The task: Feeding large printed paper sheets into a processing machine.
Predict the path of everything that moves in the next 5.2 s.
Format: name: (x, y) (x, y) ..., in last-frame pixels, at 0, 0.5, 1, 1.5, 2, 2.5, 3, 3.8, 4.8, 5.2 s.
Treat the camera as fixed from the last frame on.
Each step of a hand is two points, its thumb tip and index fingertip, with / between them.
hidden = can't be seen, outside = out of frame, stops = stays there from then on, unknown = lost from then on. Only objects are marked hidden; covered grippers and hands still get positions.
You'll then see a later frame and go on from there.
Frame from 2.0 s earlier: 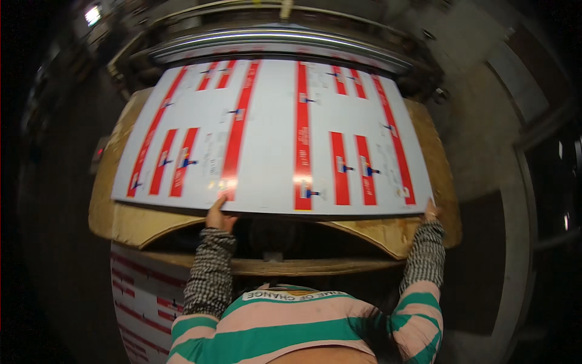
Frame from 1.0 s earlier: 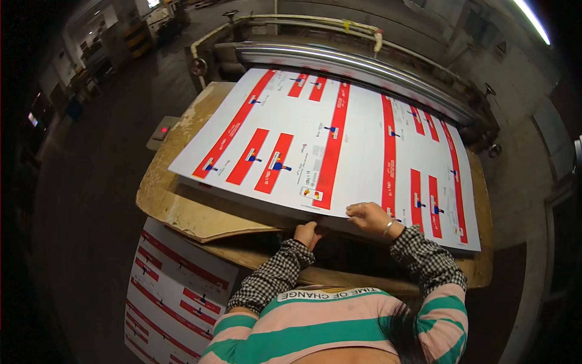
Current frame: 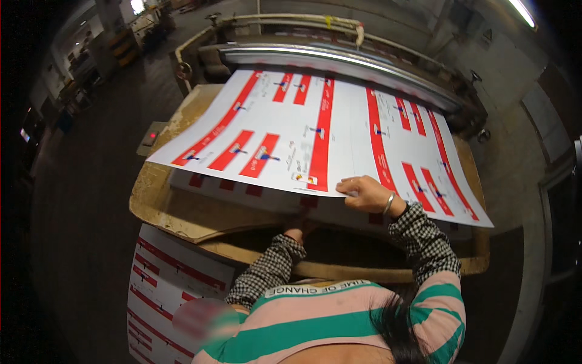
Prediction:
red and white printed sheet: (346, 136) (348, 120) (345, 87) hidden hidden hidden hidden hidden hidden hidden
red and white printed sheet: (327, 205) (327, 205) (341, 142) (345, 131) (354, 92) hidden hidden hidden hidden hidden
red and white printed sheet: hidden hidden hidden (328, 213) (350, 145) (350, 135) (351, 94) hidden hidden hidden
red and white printed sheet: hidden hidden hidden hidden hidden hidden (345, 159) (347, 126) hidden hidden
red and white printed sheet: hidden hidden hidden hidden hidden hidden hidden (330, 203) (344, 138) (343, 100)
left hand: (308, 211)/(309, 210) (310, 213)/(313, 214) (309, 216)/(312, 212) (308, 212)/(313, 213) (308, 222)/(311, 219) (304, 219)/(309, 213) (312, 222)/(314, 219) (309, 213)/(313, 212) (307, 213)/(312, 212) (314, 219)/(315, 214)
right hand: (349, 202)/(340, 192) (339, 189)/(340, 178) (344, 207)/(337, 198) (336, 203)/(333, 193) (339, 213)/(335, 205) (339, 216)/(331, 206) (335, 228)/(325, 201) (335, 194)/(335, 181) (341, 206)/(334, 198) (336, 224)/(326, 195)

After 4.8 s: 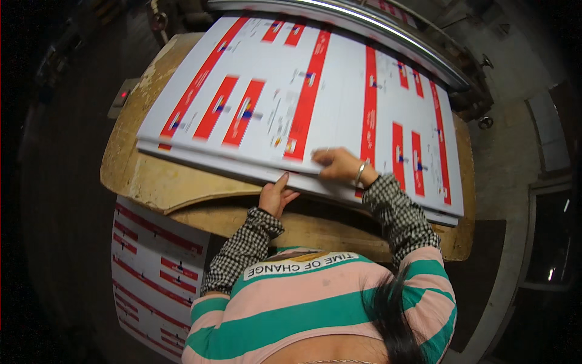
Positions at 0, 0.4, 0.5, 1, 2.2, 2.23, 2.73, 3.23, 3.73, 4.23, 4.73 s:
red and white printed sheet: (336, 96) (341, 50) (341, 50) hidden hidden hidden hidden hidden hidden hidden hidden
red and white printed sheet: hidden (328, 119) (335, 106) (331, 90) hidden hidden hidden hidden hidden hidden hidden
red and white printed sheet: hidden hidden hidden hidden (296, 106) (299, 99) (328, 53) hidden hidden hidden hidden
red and white printed sheet: hidden hidden hidden hidden (267, 155) (267, 155) (310, 108) (330, 100) (337, 52) hidden hidden
red and white printed sheet: hidden hidden hidden hidden hidden hidden hidden hidden (315, 126) (329, 93) (321, 69)
left hand: (285, 177)/(291, 175) (293, 183)/(295, 178) (292, 186)/(295, 178) (287, 180)/(293, 174) (298, 172)/(298, 175) (296, 169)/(298, 174) (296, 180)/(299, 181) (286, 189)/(288, 186) (293, 183)/(294, 178) (284, 185)/(288, 192) (293, 175)/(295, 171)
right hand: (324, 172)/(318, 161) (318, 191)/(309, 157) (327, 180)/(314, 159) (324, 183)/(314, 168) (324, 165)/(315, 157) (322, 158)/(314, 149) (325, 173)/(314, 157) (320, 190)/(312, 176) (311, 197)/(301, 161) (323, 181)/(314, 168) (311, 178)/(304, 146)

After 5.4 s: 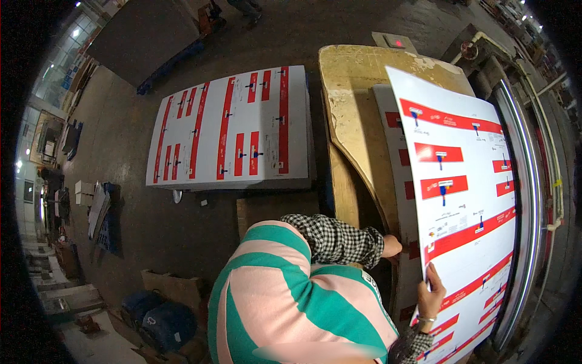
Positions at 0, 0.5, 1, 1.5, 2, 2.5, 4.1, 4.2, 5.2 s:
red and white printed sheet: (473, 232) (492, 234) hidden hidden hidden hidden hidden hidden hidden
red and white printed sheet: (407, 218) (407, 218) (477, 233) (482, 233) hidden hidden hidden hidden hidden
red and white printed sheet: hidden hidden (420, 224) (420, 224) (489, 236) (476, 234) hidden hidden hidden
red and white printed sheet: hidden hidden hidden hidden hidden hidden (459, 238) (459, 238) (470, 228)
left hand: (388, 252)/(388, 252) (413, 254)/(408, 253) (408, 247)/(410, 249) (409, 250)/(409, 249) (403, 246)/(403, 249) (411, 248)/(409, 250) (414, 248)/(412, 248) (413, 247)/(411, 247) (404, 248)/(403, 245)
right hand: (424, 283)/(429, 267) (405, 271)/(430, 250) (437, 288)/(443, 269) (416, 261)/(432, 250) (443, 284)/(443, 270) (429, 265)/(434, 256) (405, 275)/(424, 260) (405, 274)/(428, 259) (425, 267)/(427, 262)

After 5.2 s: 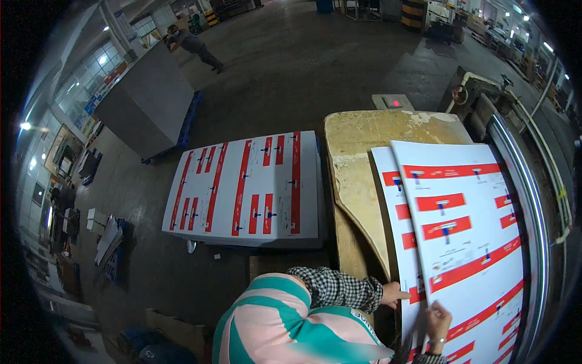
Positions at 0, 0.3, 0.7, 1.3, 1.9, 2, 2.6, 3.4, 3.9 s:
red and white printed sheet: (473, 268) (501, 253) hidden hidden hidden hidden hidden hidden hidden
red and white printed sheet: (409, 268) (409, 268) (482, 264) (486, 263) hidden hidden hidden hidden hidden
red and white printed sheet: hidden hidden (422, 262) (422, 262) (480, 268) (479, 274) (500, 250) hidden hidden
red and white printed sheet: hidden hidden hidden hidden (410, 244) (410, 244) (410, 244) (467, 268) (503, 248)
left hand: (409, 296)/(409, 294) (410, 300)/(413, 295) (409, 298)/(404, 296) (412, 296)/(412, 297) (398, 296)/(394, 298) (399, 295)/(393, 298) (410, 297)/(412, 294) (404, 300)/(403, 299) (411, 304)/(412, 300)
right hand: (430, 312)/(433, 307) (403, 317)/(429, 293) (447, 320)/(447, 307) (434, 302)/(443, 296) (437, 323)/(440, 313) (425, 324)/(426, 316) (404, 318)/(429, 297) (419, 321)/(424, 310) (408, 323)/(434, 296)

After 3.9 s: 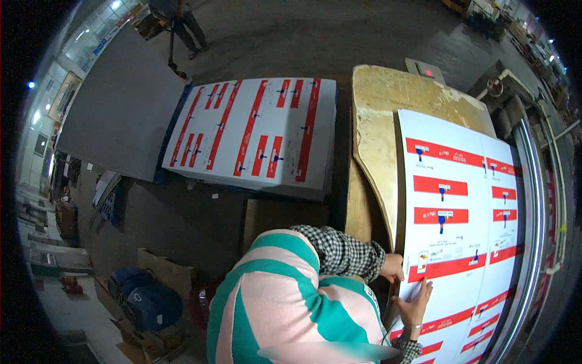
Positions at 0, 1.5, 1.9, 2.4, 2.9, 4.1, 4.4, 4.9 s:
red and white printed sheet: hidden (470, 238) (494, 276) (524, 261) hidden hidden hidden hidden
red and white printed sheet: hidden hidden hidden (474, 269) (474, 269) (490, 280) (500, 264) hidden
red and white printed sheet: hidden hidden hidden hidden hidden hidden (447, 261) (509, 206)
left hand: (404, 281)/(405, 278) (384, 272)/(382, 271) (415, 270)/(414, 272) (420, 278)/(423, 275) (423, 272)/(424, 271) (411, 269)/(413, 270) (431, 278)/(431, 274) (436, 286)/(433, 283)
right hand: (396, 300)/(427, 280) (431, 314)/(438, 300) (419, 310)/(428, 298) (412, 304)/(440, 287) (406, 301)/(439, 288) (425, 305)/(431, 297) (462, 292)/(466, 290) (469, 305)/(468, 297)

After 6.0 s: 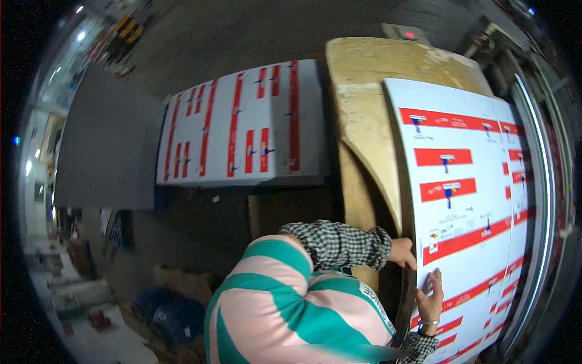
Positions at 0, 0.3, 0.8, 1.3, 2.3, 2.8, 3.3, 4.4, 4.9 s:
red and white printed sheet: (468, 237) (480, 244) (474, 263) (487, 261) hidden hidden hidden hidden hidden
red and white printed sheet: hidden hidden hidden hidden (455, 290) (463, 280) (507, 269) hidden hidden
red and white printed sheet: hidden hidden hidden hidden (378, 254) (378, 254) (445, 284) (502, 270) hidden
left hand: (417, 268)/(420, 263) (412, 270)/(417, 267) (416, 274)/(423, 267) (408, 253)/(411, 252) (366, 252)/(369, 256) (369, 252)/(372, 252) (366, 260)/(370, 261) (365, 261)/(369, 260) (364, 251)/(369, 251)
right hand: (419, 293)/(433, 275) (417, 295)/(425, 285) (410, 290)/(442, 272) (431, 290)/(434, 283) (380, 292)/(389, 279) (388, 277)/(399, 270) (375, 288)/(387, 277) (369, 286)/(385, 273) (370, 287)/(378, 277)

